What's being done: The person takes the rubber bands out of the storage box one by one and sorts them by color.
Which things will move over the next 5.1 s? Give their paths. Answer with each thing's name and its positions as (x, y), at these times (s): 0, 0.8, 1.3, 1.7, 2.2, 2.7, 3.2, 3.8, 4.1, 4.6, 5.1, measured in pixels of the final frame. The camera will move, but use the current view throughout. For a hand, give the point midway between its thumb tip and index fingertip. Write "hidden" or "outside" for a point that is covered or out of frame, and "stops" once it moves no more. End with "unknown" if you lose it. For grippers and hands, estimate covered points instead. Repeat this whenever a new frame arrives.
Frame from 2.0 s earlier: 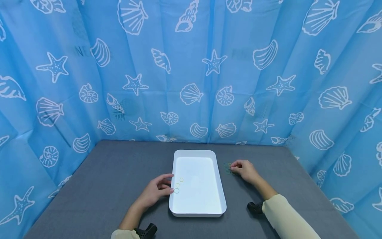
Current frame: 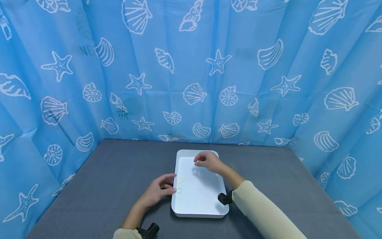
yellow rubber band: (184, 180) (184, 180) (184, 180) (183, 180) (184, 179) (187, 178) (192, 170) (207, 166) (215, 170) (226, 178) (232, 184)
right hand: (198, 163) (188, 174) (187, 178) (188, 179) (189, 179) (191, 175) (196, 168) (211, 164) (218, 168) (229, 175) (235, 181)

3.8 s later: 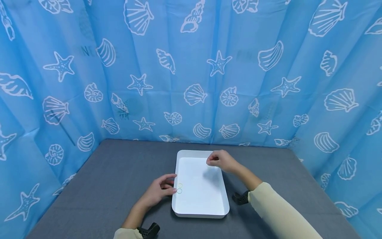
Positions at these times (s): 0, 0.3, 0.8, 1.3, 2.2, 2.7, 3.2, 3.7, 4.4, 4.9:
yellow rubber band: (208, 166) (215, 170) (227, 178) (232, 184) (237, 178) stops
right hand: (211, 164) (219, 168) (230, 176) (235, 181) (240, 176) (240, 176) (241, 175) (240, 167) (221, 160) (207, 161)

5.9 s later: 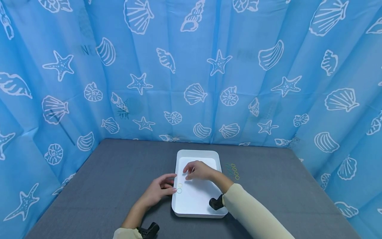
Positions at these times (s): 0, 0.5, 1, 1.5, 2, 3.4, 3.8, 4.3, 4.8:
yellow rubber band: (180, 185) (180, 185) (180, 185) (181, 185) (181, 185) (183, 186) (186, 182) (196, 176) (211, 176)
right hand: (189, 176) (184, 182) (183, 184) (185, 185) (186, 184) (186, 184) (190, 179) (200, 173) (214, 173)

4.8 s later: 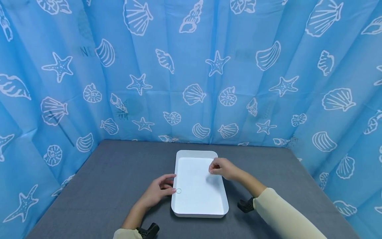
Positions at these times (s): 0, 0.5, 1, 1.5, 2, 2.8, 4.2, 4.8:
yellow rubber band: (210, 175) (223, 178) (232, 185) (238, 185) (239, 182) (238, 181) hidden hidden
right hand: (214, 172) (226, 175) (235, 183) (241, 184) (242, 181) (242, 178) (210, 162) (193, 170)

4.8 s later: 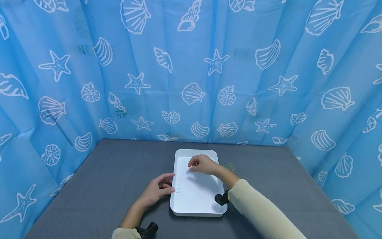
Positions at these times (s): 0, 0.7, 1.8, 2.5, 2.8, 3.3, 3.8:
green rubber band: (178, 190) (178, 190) (178, 191) (180, 189) (182, 186) (190, 179) (203, 175)
right hand: (193, 169) (181, 182) (182, 190) (185, 188) (187, 185) (194, 178) (206, 173)

